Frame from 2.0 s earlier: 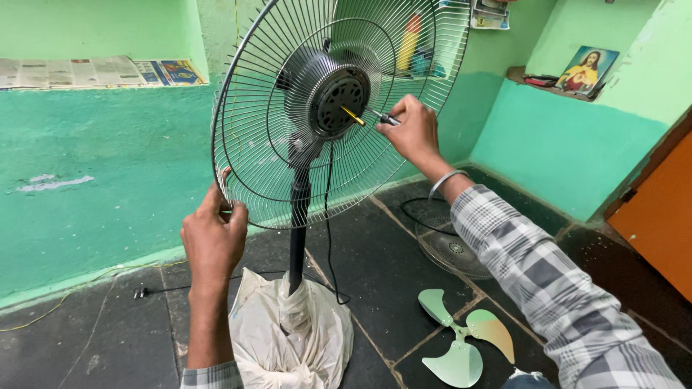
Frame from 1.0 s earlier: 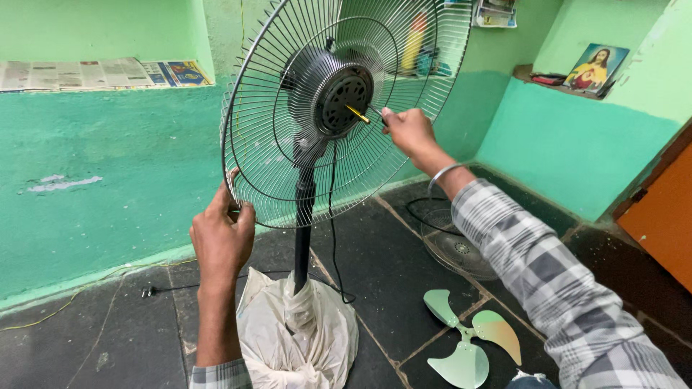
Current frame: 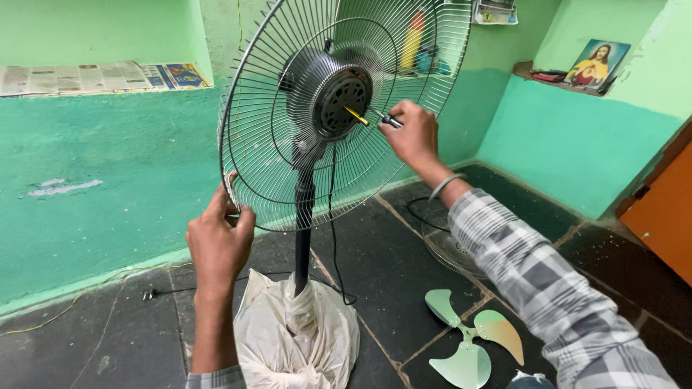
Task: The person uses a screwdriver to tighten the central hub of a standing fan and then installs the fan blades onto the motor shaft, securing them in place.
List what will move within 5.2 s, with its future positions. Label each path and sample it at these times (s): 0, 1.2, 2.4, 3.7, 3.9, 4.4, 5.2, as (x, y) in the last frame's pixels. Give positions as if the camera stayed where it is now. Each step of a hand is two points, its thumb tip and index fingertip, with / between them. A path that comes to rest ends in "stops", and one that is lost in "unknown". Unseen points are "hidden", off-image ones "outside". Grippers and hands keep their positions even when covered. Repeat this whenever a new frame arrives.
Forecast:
black-handled screwdriver: (389, 120) (383, 125) (401, 146) (397, 148) (399, 147) (396, 149) (400, 154)
left hand: (245, 209)/(228, 176) (247, 207)/(229, 177) (264, 211)/(250, 202) (263, 208)/(250, 206) (262, 209)/(250, 212) (262, 208)/(246, 207) (258, 209)/(247, 214)
right hand: (376, 120)/(389, 110) (381, 125)/(382, 141) (409, 153)/(398, 162) (408, 153)/(393, 164) (409, 153)/(394, 163) (403, 155)/(389, 164) (411, 148)/(386, 145)

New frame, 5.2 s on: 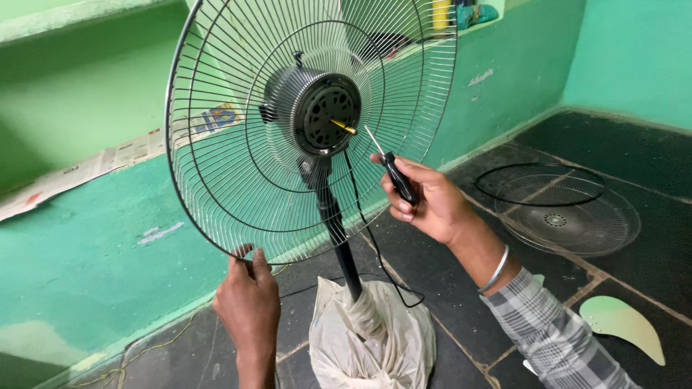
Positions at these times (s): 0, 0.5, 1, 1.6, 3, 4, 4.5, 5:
black-handled screwdriver: (393, 168) (384, 174) (380, 177) (375, 180) (354, 102) (353, 99) stops
left hand: (257, 254)/(251, 259) (257, 252)/(247, 253) (258, 253)/(249, 253) (260, 251)/(249, 251) (240, 247)/(216, 229) (242, 246)/(220, 238) (245, 245)/(225, 241) (243, 244)/(221, 227)
right hand: (402, 159)/(375, 160) (392, 168)/(368, 166) (386, 171)/(363, 169) (383, 175)/(361, 174) (354, 110)/(356, 90) (354, 110)/(353, 89) (356, 110)/(353, 91) (360, 106)/(359, 88)

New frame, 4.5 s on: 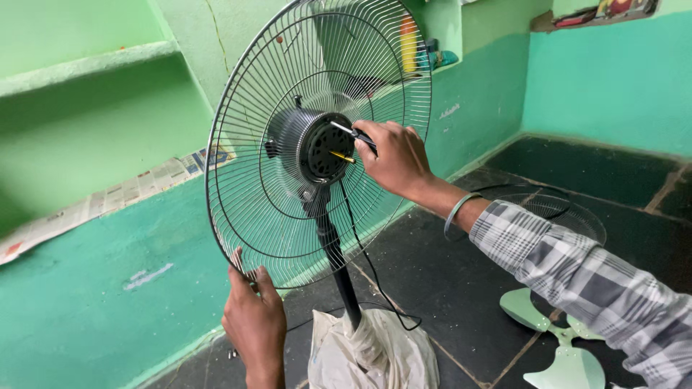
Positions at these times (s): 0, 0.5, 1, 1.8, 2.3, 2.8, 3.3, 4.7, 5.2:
black-handled screwdriver: (357, 134) (360, 131) (360, 128) (349, 122) (355, 121) (352, 121) (356, 122) stops
left hand: (258, 267)/(237, 265) (257, 265)/(235, 251) (259, 265)/(235, 254) (255, 264)/(230, 244) (255, 264)/(233, 243) stops
right hand: (360, 142)/(356, 126) (362, 139)/(361, 124) (361, 136)/(360, 123) (352, 131)/(361, 120) (349, 127)/(361, 114) (349, 128)/(367, 119) (356, 129)/(374, 122) (351, 137)/(364, 117) (353, 131)/(371, 123)

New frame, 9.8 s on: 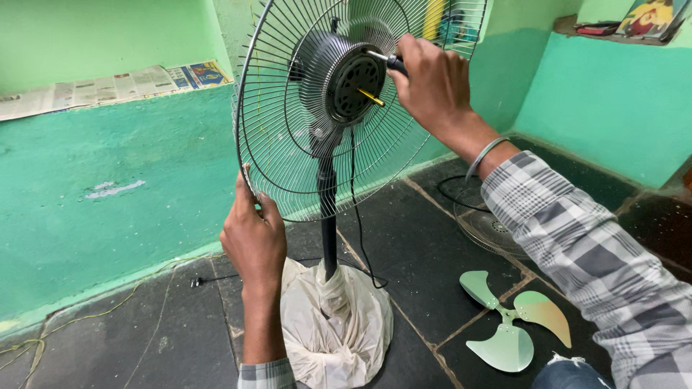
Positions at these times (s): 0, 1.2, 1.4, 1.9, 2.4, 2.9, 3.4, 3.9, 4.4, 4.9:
black-handled screwdriver: (391, 62) (389, 62) (389, 61) (394, 71) (444, 199) (471, 237) (534, 211) (481, 223) (470, 253) (463, 252)
three-bladed metal fan propeller: (508, 314) (508, 314) (508, 314) (508, 314) (508, 314) (508, 314) (508, 314) (508, 314) (436, 237) (436, 233)
left hand: (260, 194)/(237, 170) (263, 198)/(240, 174) (264, 197)/(242, 169) (267, 197)/(241, 169) (286, 203)/(238, 176) (344, 232)/(330, 235) (387, 262)/(378, 258) (385, 330)/(379, 322) (406, 285)/(388, 270) (428, 299)/(413, 279)
right hand: (388, 68)/(403, 59) (382, 67)/(384, 73) (383, 67)/(383, 77) (386, 72)/(395, 82) (447, 200)/(433, 199) (473, 238)/(467, 244) (538, 190)/(519, 206) (467, 221)/(473, 234) (457, 252)/(464, 258) (451, 259)/(456, 256)

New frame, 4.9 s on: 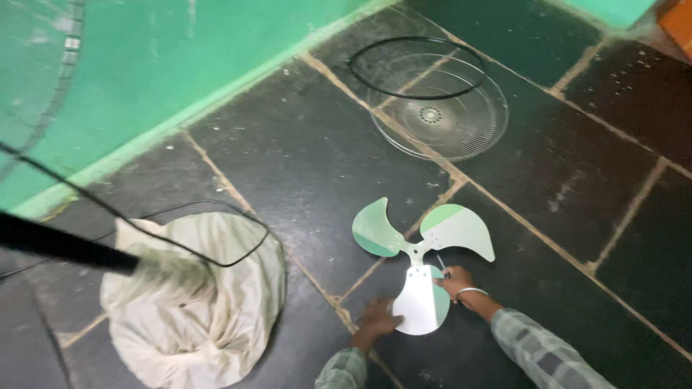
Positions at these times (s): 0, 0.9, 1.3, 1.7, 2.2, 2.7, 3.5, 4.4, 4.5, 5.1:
black-handled screwdriver: (444, 270) (437, 324) (430, 290) (506, 230) (505, 221) (492, 187) (399, 174) (387, 157) (386, 157) (379, 158)
three-bladed metal fan propeller: (416, 251) (394, 309) (386, 301) (371, 241) (360, 233) (341, 194) (344, 135) (341, 116) stops
left hand: (406, 318)/(394, 296) (358, 298)/(321, 256) (326, 255)/(336, 265) (265, 251)/(283, 223) (287, 264)/(286, 257) (270, 230)/(275, 222) (277, 153)/(299, 158) (288, 151)/(288, 150) stops
right hand: (431, 278)/(438, 273) (454, 326)/(461, 327) (434, 299)/(454, 292) (469, 226)/(483, 217) (459, 209)/(478, 202) (458, 174)/(462, 159) (377, 174)/(380, 169) (366, 154)/(371, 150) (365, 155)/(371, 149) (359, 153)/(364, 152)

